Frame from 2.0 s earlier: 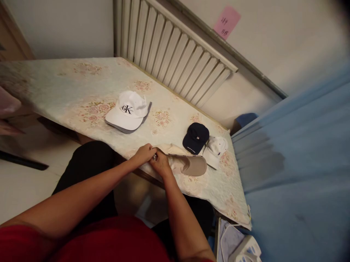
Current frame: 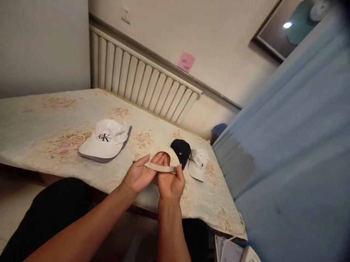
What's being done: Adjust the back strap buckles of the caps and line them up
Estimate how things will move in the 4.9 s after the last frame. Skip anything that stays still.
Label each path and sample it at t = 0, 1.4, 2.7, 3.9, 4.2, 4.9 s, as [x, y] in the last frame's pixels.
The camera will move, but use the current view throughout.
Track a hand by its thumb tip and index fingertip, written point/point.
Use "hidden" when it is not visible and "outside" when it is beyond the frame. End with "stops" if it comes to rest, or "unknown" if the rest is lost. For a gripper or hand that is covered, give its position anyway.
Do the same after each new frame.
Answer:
right hand: [179, 162]/[174, 155] [183, 166]/[177, 158] [183, 166]/[179, 157] [184, 167]/[179, 160] [187, 167]/[181, 157] [188, 166]/[177, 156]

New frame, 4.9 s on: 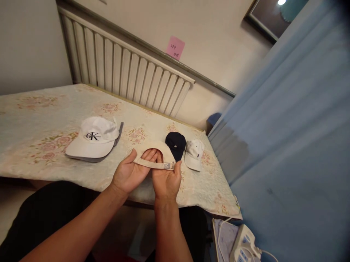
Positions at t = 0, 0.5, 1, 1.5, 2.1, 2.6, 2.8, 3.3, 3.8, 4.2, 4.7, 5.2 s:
beige baseball cap: [155, 151] [155, 151] [153, 152] [155, 154] [158, 155] [157, 155] [159, 155] [163, 162] [159, 159] [157, 162] [156, 159] [159, 159]
left hand: [137, 149]/[149, 147] [137, 148]/[149, 146] [134, 147]/[146, 144] [138, 151]/[149, 147] [140, 150]/[151, 146] [133, 149]/[141, 140] [138, 150]/[147, 143] [157, 161]/[165, 154] [145, 154]/[152, 147] [149, 160]/[156, 154] [146, 157]/[151, 149] [136, 154]/[144, 145]
right hand: [180, 158]/[169, 149] [178, 157]/[167, 150] [171, 158]/[166, 150] [171, 159]/[166, 151] [174, 159]/[169, 152] [178, 161]/[173, 154] [182, 162]/[175, 154] [164, 165]/[167, 158] [175, 164]/[177, 155] [170, 165]/[170, 155] [174, 165]/[174, 155] [176, 165]/[177, 155]

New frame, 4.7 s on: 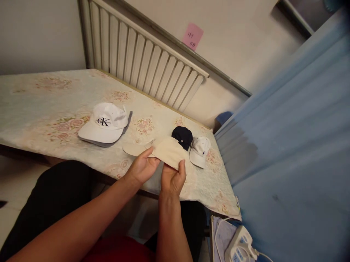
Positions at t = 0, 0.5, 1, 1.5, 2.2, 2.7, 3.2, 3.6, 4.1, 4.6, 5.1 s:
beige baseball cap: [164, 151] [167, 151] [166, 151] [167, 155] [160, 151] [161, 151] [159, 152] [158, 155] [165, 157] stops
left hand: [155, 147]/[160, 140] [146, 143]/[154, 135] [146, 144]/[156, 136] [140, 142]/[156, 143] [153, 146]/[158, 143] [158, 148]/[160, 144] [150, 145]/[153, 137] [163, 159]/[166, 151] [155, 150]/[159, 143] [152, 148]/[155, 144] [158, 152]/[160, 148]
right hand: [182, 158]/[183, 148] [184, 159]/[185, 149] [181, 158]/[180, 149] [185, 162]/[181, 156] [181, 170]/[174, 166] [170, 172]/[171, 163] [176, 175]/[176, 168] [171, 166]/[166, 157] [174, 167]/[172, 159] [178, 168]/[177, 159] [177, 161]/[178, 152]

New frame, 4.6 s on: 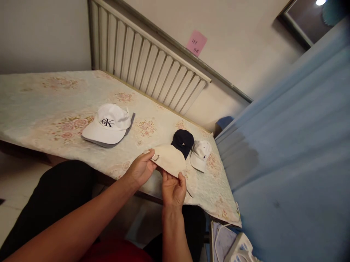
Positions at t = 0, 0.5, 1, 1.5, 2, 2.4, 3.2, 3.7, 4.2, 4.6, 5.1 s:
beige baseball cap: [170, 160] [171, 160] [172, 160] [173, 160] [173, 160] [174, 160] [171, 153] [174, 154] [173, 151] [171, 152] [175, 156]
left hand: [156, 151]/[159, 147] [162, 155]/[164, 150] [161, 155]/[164, 147] [166, 157]/[167, 150] [167, 160]/[166, 150] [171, 161]/[170, 152] [149, 146]/[158, 143] [158, 151]/[164, 147] [152, 144]/[159, 137] [151, 142]/[158, 136] [166, 153]/[171, 146]
right hand: [181, 171]/[179, 162] [180, 164]/[181, 155] [183, 165]/[184, 156] [180, 165]/[182, 156] [181, 164]/[184, 156] [176, 164]/[179, 155] [185, 161]/[188, 156] [186, 162]/[187, 156] [188, 161]/[187, 155] [187, 162]/[187, 156] [183, 165]/[180, 154]

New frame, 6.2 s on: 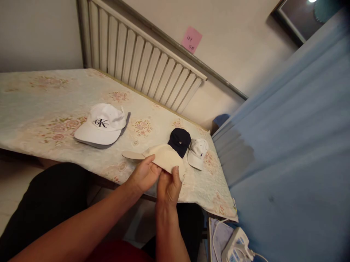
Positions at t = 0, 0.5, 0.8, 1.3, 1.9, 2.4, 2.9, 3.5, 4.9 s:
beige baseball cap: [163, 158] [164, 157] [164, 159] [165, 157] [166, 158] [163, 161] [161, 160] [157, 171] [160, 117]
left hand: [156, 154]/[162, 148] [151, 153]/[154, 144] [160, 160]/[165, 150] [151, 154]/[154, 142] [134, 145]/[149, 142] [144, 152]/[153, 150] [148, 155]/[155, 153] [145, 161]/[152, 156] [152, 124]/[153, 119]
right hand: [178, 165]/[179, 155] [180, 165]/[182, 156] [172, 164]/[175, 157] [179, 165]/[185, 155] [182, 167]/[183, 159] [181, 167]/[175, 160] [179, 173]/[175, 166] [171, 187]/[171, 174] [167, 128]/[169, 126]

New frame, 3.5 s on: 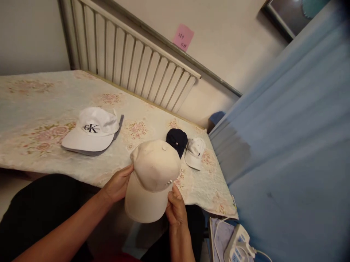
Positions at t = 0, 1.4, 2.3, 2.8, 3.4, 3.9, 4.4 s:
beige baseball cap: [153, 176] [155, 119] [155, 133] stops
left hand: [140, 167]/[148, 161] [146, 127]/[147, 121] [142, 139]/[142, 136] [141, 141]/[141, 138] [142, 144]/[142, 141] [139, 152]/[141, 152] [120, 164]/[120, 164]
right hand: [169, 192]/[168, 178] [163, 129]/[164, 128] [159, 143]/[159, 144] [159, 145]/[159, 146] [159, 154]/[160, 152] [160, 164]/[157, 162] [158, 169]/[155, 167]

